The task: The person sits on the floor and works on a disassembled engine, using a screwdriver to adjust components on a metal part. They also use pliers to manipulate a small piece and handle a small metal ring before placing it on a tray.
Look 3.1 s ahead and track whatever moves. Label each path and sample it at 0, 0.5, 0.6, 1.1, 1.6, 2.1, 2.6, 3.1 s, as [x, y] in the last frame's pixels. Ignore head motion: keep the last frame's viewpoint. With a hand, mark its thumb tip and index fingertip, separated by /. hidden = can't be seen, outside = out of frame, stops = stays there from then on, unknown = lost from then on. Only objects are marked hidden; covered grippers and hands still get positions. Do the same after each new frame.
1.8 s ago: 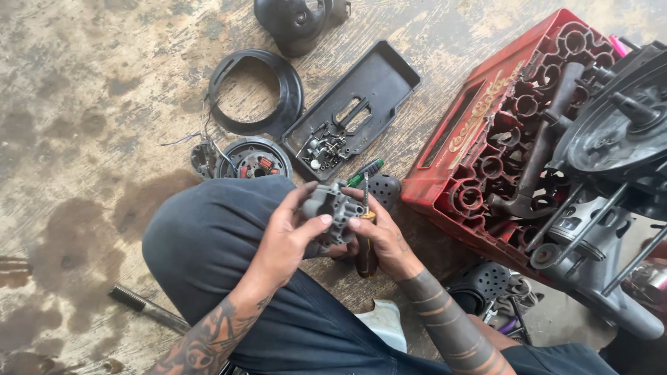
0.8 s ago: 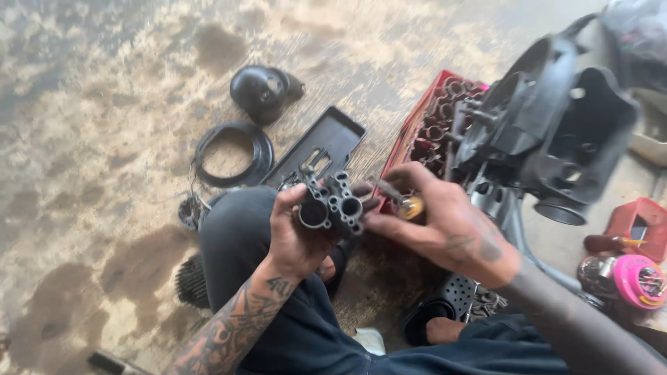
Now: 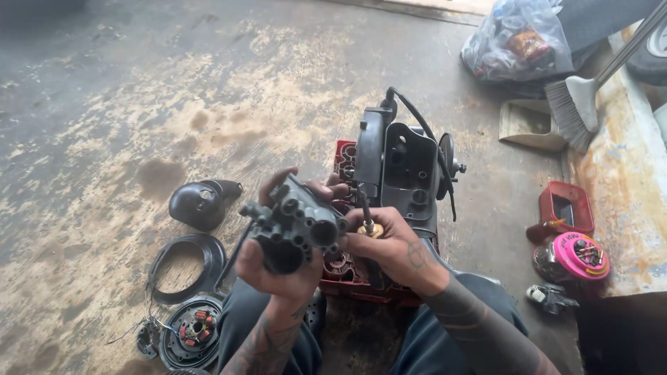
grey metal carburetor body: [294, 224] [296, 204] [288, 198] [307, 201] [290, 200] stops
yellow and black screwdriver: [371, 234] [369, 249] [370, 260] [354, 268] [343, 267] [348, 267] [352, 266] [351, 263]
left hand: [254, 243]/[288, 175] [258, 203]/[305, 173] [249, 191]/[300, 166] [274, 188]/[318, 182] [256, 193]/[298, 181] [257, 196]/[296, 174] [261, 200]/[296, 175] [257, 202]/[292, 177]
right hand: [337, 239]/[344, 243] [342, 263]/[341, 239] [367, 269]/[359, 245] [351, 273]/[341, 239] [342, 276]/[334, 236] stops

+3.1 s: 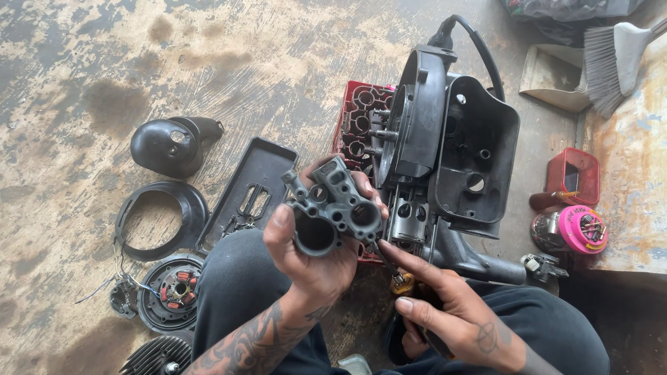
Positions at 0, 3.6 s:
grey metal carburetor body: [332, 208] [322, 222]
left hand: [283, 209]/[335, 166] [318, 211]/[325, 180]
right hand: [399, 302]/[381, 243] outside

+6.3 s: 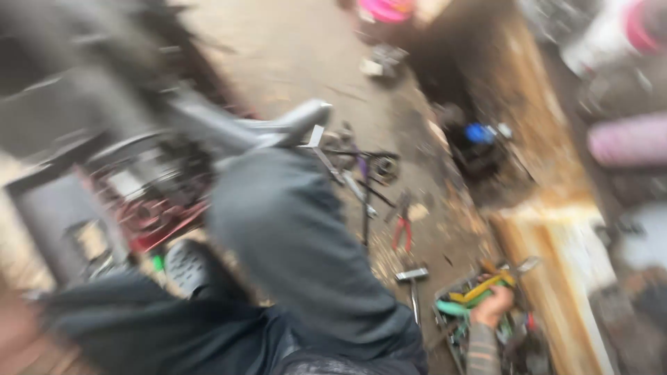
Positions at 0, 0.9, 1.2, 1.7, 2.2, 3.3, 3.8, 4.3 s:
yellow and green pliers: [496, 281] [103, 366] outside outside outside outside outside outside
left hand: outside/[12, 187] outside outside outside outside outside outside outside
right hand: [492, 288]/[492, 281] outside outside outside outside outside outside outside

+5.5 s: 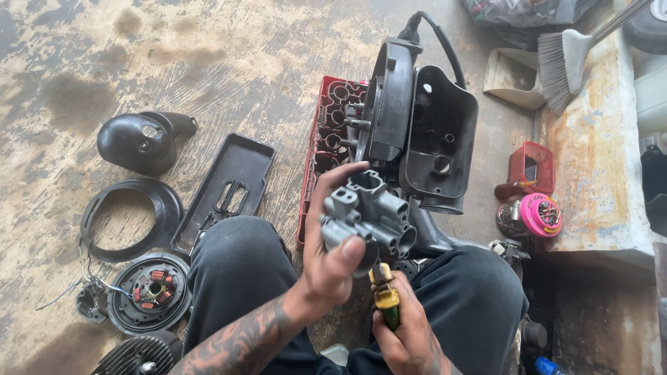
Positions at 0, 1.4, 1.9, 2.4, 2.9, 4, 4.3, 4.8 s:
grey metal carburetor body: [368, 219] hidden hidden [296, 198] [361, 266] [366, 229] [367, 231] [373, 238]
yellow and green pliers: [386, 295] outside outside hidden hidden hidden hidden hidden
right hand: [379, 312]/[373, 294] outside outside outside [410, 287]/[393, 263] [374, 270]/[376, 259] [380, 266]/[375, 277] [370, 278]/[378, 263]

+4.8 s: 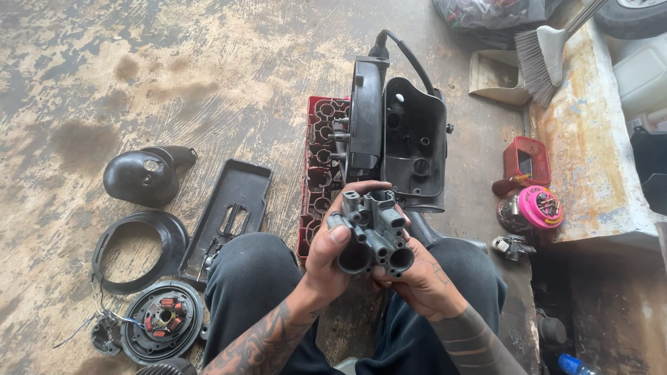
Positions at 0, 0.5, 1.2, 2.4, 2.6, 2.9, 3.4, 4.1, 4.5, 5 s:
left hand: [346, 231]/[386, 186] [338, 224]/[386, 186] [348, 230]/[398, 193] [347, 227]/[396, 190] [351, 231]/[401, 194] [356, 232]/[401, 193] [353, 228]/[399, 194] [349, 222]/[396, 190] [351, 219]/[396, 187] [355, 219]/[396, 188]
right hand: [375, 272]/[381, 259] [381, 270]/[379, 269] [379, 277]/[380, 277] [385, 272]/[377, 266] [378, 277]/[385, 273] [371, 276]/[373, 249] [384, 276]/[388, 274] [384, 273]/[386, 269] [381, 271]/[381, 259] [371, 270]/[374, 247]

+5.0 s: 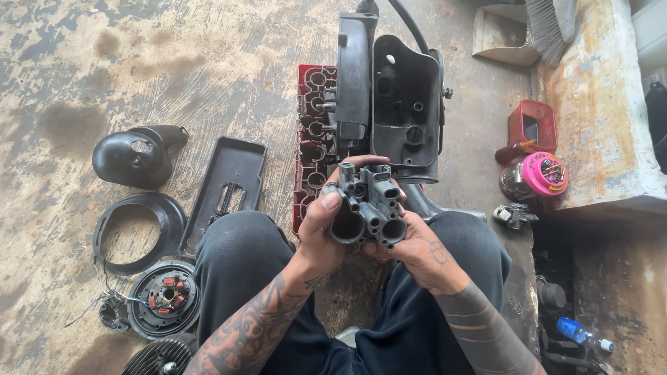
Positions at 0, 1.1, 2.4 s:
grey metal carburetor body: [365, 206] [361, 203] [322, 182]
left hand: [336, 197]/[384, 162] [329, 202]/[380, 153] [277, 169]/[335, 138]
right hand: [362, 248]/[366, 225] [373, 241]/[374, 245] [377, 241]/[375, 237]

